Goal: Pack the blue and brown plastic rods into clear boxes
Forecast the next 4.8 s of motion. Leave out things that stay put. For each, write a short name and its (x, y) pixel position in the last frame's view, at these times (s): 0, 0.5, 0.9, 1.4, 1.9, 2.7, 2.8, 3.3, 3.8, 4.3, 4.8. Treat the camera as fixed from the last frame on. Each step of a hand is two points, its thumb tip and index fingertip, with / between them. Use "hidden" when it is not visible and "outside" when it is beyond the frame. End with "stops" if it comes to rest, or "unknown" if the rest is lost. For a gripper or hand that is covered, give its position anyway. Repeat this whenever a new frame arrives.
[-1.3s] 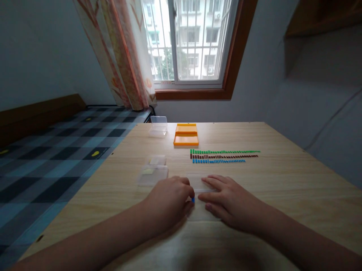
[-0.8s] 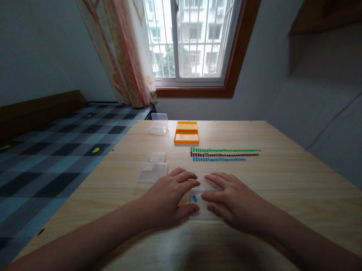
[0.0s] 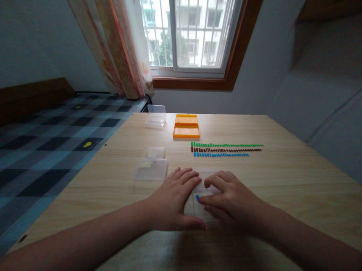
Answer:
short blue plastic rod: (195, 154) (195, 154) (195, 154) (195, 154) (195, 154) (194, 158) (194, 159) (205, 206) (202, 201) (199, 196) (198, 196)
right hand: (205, 204)/(201, 205) (205, 202)/(202, 208) (203, 201)/(203, 207) (202, 199)/(201, 205) (210, 164)/(204, 165) (195, 159)/(192, 158) (195, 159)/(193, 159) (209, 205)/(211, 211) (207, 203)/(212, 211) (204, 199)/(205, 205) (205, 197)/(212, 207)

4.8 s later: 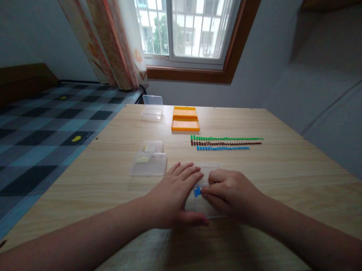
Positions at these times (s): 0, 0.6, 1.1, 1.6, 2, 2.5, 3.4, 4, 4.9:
short blue plastic rod: (198, 148) (198, 148) (198, 148) (198, 148) (198, 148) (198, 148) (197, 155) (209, 195) (202, 191)
right hand: (205, 192)/(212, 202) (205, 192)/(214, 202) (205, 192)/(213, 202) (205, 192)/(214, 201) (207, 189)/(209, 197) (207, 149)/(202, 150) (198, 153)/(197, 153) (210, 195)/(208, 196) (207, 194)/(210, 201)

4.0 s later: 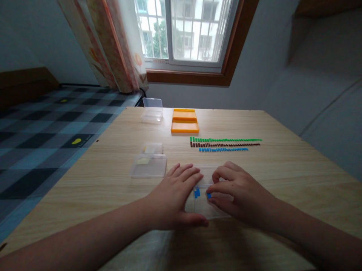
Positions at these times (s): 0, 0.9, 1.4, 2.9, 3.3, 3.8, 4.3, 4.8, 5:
short blue plastic rod: (209, 196) (202, 193) stops
right hand: (210, 196)/(208, 197) (207, 196)/(210, 202) (209, 194)/(210, 202) (207, 193)/(210, 201) (210, 193)/(212, 203) (207, 193)/(214, 203) (209, 191)/(211, 200) (213, 157)/(204, 153) (210, 152)/(201, 150)

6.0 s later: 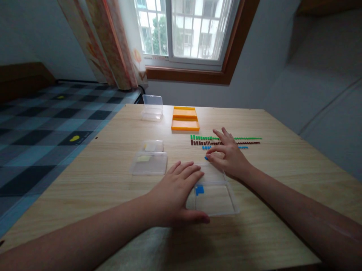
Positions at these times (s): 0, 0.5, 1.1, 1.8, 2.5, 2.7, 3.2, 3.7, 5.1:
short blue plastic rod: (206, 159) (208, 157) (218, 153) (213, 173) (209, 195) (210, 194) (210, 194) (206, 189) (205, 189)
right hand: (208, 155)/(207, 156) (209, 156)/(207, 156) (221, 153)/(218, 155) (211, 199)/(214, 204) (215, 191)/(217, 199) (216, 195)/(225, 203) (217, 197)/(222, 204) (214, 194)/(214, 197) (222, 150)/(214, 146)

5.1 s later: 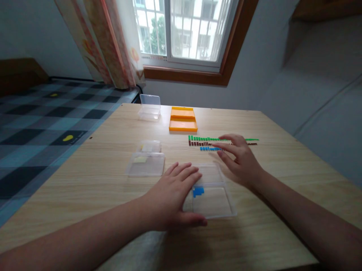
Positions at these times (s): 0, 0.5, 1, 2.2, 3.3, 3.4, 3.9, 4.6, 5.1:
short blue plastic rod: (201, 149) (201, 150) (200, 155) (219, 163) (212, 196) (212, 196) (208, 192) stops
right hand: (219, 151)/(212, 147) (209, 152)/(200, 149) (208, 154)/(199, 154) (222, 162)/(218, 165) (217, 193)/(215, 199) (218, 194)/(217, 202) (208, 192)/(214, 198) (213, 191)/(218, 201) (211, 191)/(213, 200)

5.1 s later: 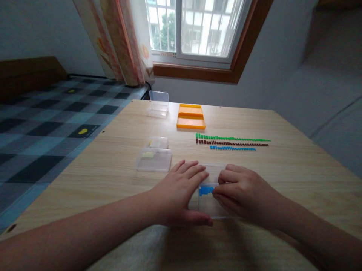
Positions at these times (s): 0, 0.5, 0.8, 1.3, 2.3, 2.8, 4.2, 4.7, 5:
thin blue plastic rod: (215, 148) (215, 148) (215, 148) (215, 148) (215, 148) (215, 148) (223, 157) (215, 196) (209, 200)
right hand: (217, 190)/(218, 199) (219, 191)/(223, 201) (218, 190)/(224, 201) (234, 152)/(228, 150) (221, 156)/(217, 156) (226, 151)/(222, 153) (225, 157)/(224, 159) (221, 194)/(219, 200) (213, 197)/(218, 205)

